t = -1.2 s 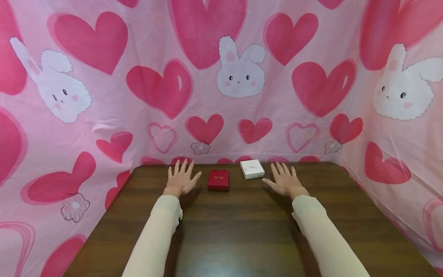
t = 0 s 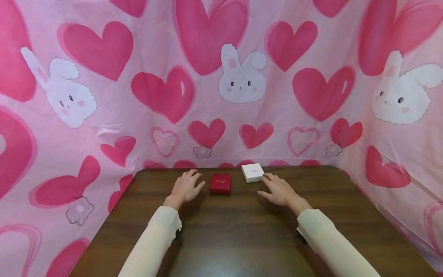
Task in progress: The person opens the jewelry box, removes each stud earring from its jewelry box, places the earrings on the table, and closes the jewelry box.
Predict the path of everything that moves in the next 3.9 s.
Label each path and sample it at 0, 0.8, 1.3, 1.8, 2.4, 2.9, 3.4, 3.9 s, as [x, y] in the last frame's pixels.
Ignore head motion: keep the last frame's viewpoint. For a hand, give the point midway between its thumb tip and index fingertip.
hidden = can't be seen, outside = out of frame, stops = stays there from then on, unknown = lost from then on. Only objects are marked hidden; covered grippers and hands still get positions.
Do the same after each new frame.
left hand: [202, 181] [205, 181] [205, 181] [209, 181] [212, 180] [214, 181] stops
right hand: [260, 187] [245, 187] [234, 184] [231, 184] [226, 185] [227, 186] stops

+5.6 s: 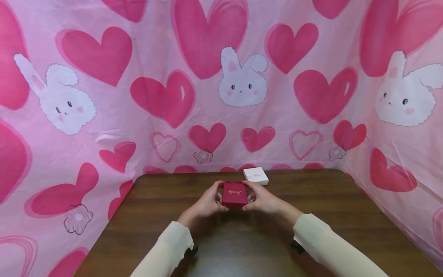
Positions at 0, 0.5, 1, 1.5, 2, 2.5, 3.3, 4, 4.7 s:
red jewelry box lid with gold lettering: [235, 193] [238, 197] [241, 201] [241, 205] [241, 208] stops
red jewelry box base with black insert: [235, 205] [238, 210] [240, 214] [239, 219] [238, 222] [238, 224] stops
left hand: [227, 197] [230, 202] [234, 206] [236, 210] [237, 214] [237, 217] stops
right hand: [243, 196] [245, 200] [244, 203] [239, 210] [239, 213] stops

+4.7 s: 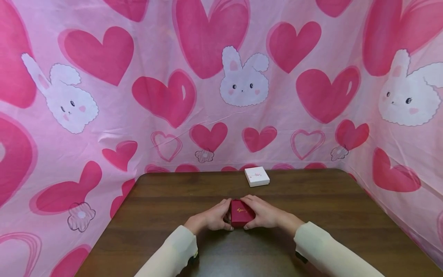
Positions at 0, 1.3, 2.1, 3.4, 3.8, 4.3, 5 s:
red jewelry box lid with gold lettering: [241, 211] [243, 209] [245, 208] [248, 207] [248, 208] [249, 207] [254, 205]
right hand: [242, 216] [242, 214] [245, 213] [249, 213] [249, 212] [251, 210] [255, 210]

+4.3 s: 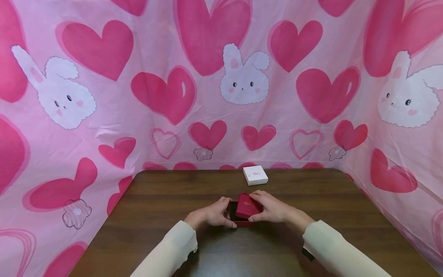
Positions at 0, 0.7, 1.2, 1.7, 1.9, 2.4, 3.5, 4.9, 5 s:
red jewelry box lid with gold lettering: [248, 205] [252, 204] [255, 204] [259, 204] [259, 203] [262, 202] [270, 199] [284, 198] [284, 198]
right hand: [249, 209] [253, 209] [256, 209] [259, 209] [260, 209] [262, 208] [271, 203] [287, 203] [287, 203]

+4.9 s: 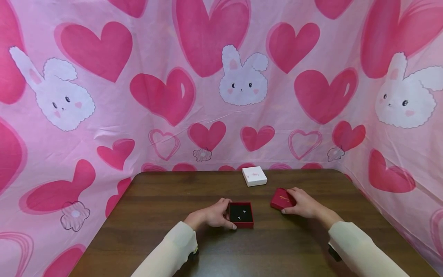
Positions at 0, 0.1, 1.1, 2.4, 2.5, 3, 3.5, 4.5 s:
red jewelry box lid with gold lettering: [283, 199] [284, 198] [292, 197] [297, 198] stops
right hand: [286, 204] [286, 204] [295, 202] [299, 203] [299, 202] [300, 202] [299, 202] [291, 204]

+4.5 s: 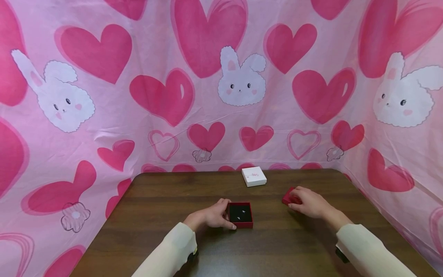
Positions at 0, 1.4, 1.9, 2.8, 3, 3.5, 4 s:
right hand: [290, 204] [263, 211] [254, 214] [247, 215] [246, 215] stops

